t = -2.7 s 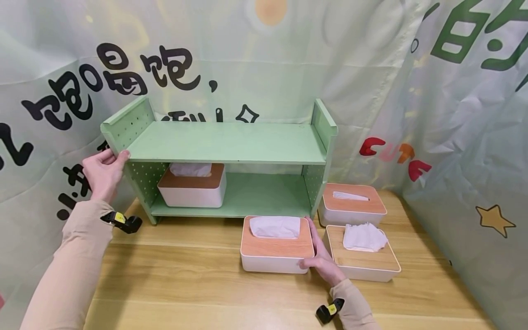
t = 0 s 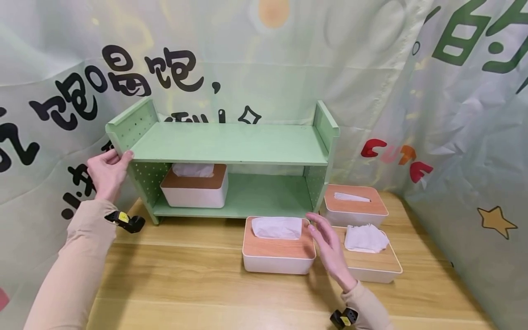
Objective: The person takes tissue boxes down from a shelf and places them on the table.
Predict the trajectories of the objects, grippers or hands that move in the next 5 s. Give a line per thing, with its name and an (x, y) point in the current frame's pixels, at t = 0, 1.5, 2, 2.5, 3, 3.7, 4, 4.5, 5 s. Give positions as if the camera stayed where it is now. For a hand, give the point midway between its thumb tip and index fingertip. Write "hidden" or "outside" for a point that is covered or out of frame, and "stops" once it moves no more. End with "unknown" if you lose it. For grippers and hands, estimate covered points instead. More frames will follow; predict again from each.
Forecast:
right hand: (313, 222) (262, 190) (252, 181) (243, 179) (235, 176) (227, 178) unknown

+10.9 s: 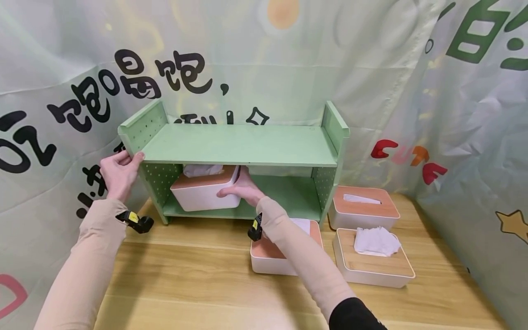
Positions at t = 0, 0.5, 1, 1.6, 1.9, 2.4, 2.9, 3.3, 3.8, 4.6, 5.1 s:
white tissue box with wooden lid: (205, 187) (207, 188) (205, 192) (203, 198) (201, 204) (198, 216) (196, 223) (195, 228) (192, 231) (194, 234) (194, 236)
right hand: (231, 176) (236, 179) (236, 182) (236, 188) (234, 194) (230, 205) (226, 212) (223, 216) (220, 220) (218, 222) (216, 225)

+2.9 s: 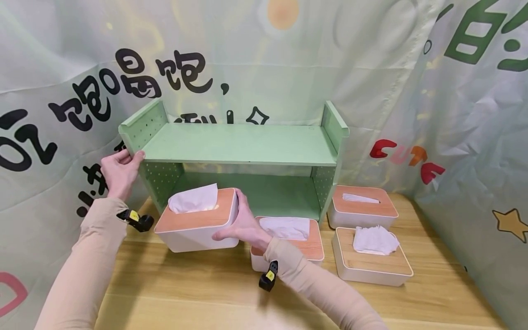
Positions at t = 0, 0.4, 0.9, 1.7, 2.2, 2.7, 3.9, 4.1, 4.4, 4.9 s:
white tissue box with wooden lid: (196, 222) (195, 226) (193, 230) (194, 232) (194, 234) (194, 237) (201, 241) stops
right hand: (226, 211) (223, 215) (220, 219) (218, 221) (216, 224) (217, 228) (233, 238) (235, 239) (232, 238) (234, 232)

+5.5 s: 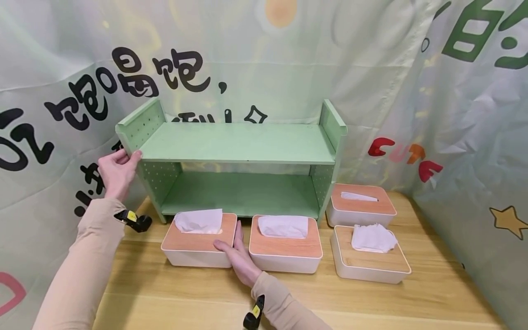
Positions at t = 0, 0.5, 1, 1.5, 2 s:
right hand: (232, 231) (235, 223) (237, 215) (257, 206) (283, 201)

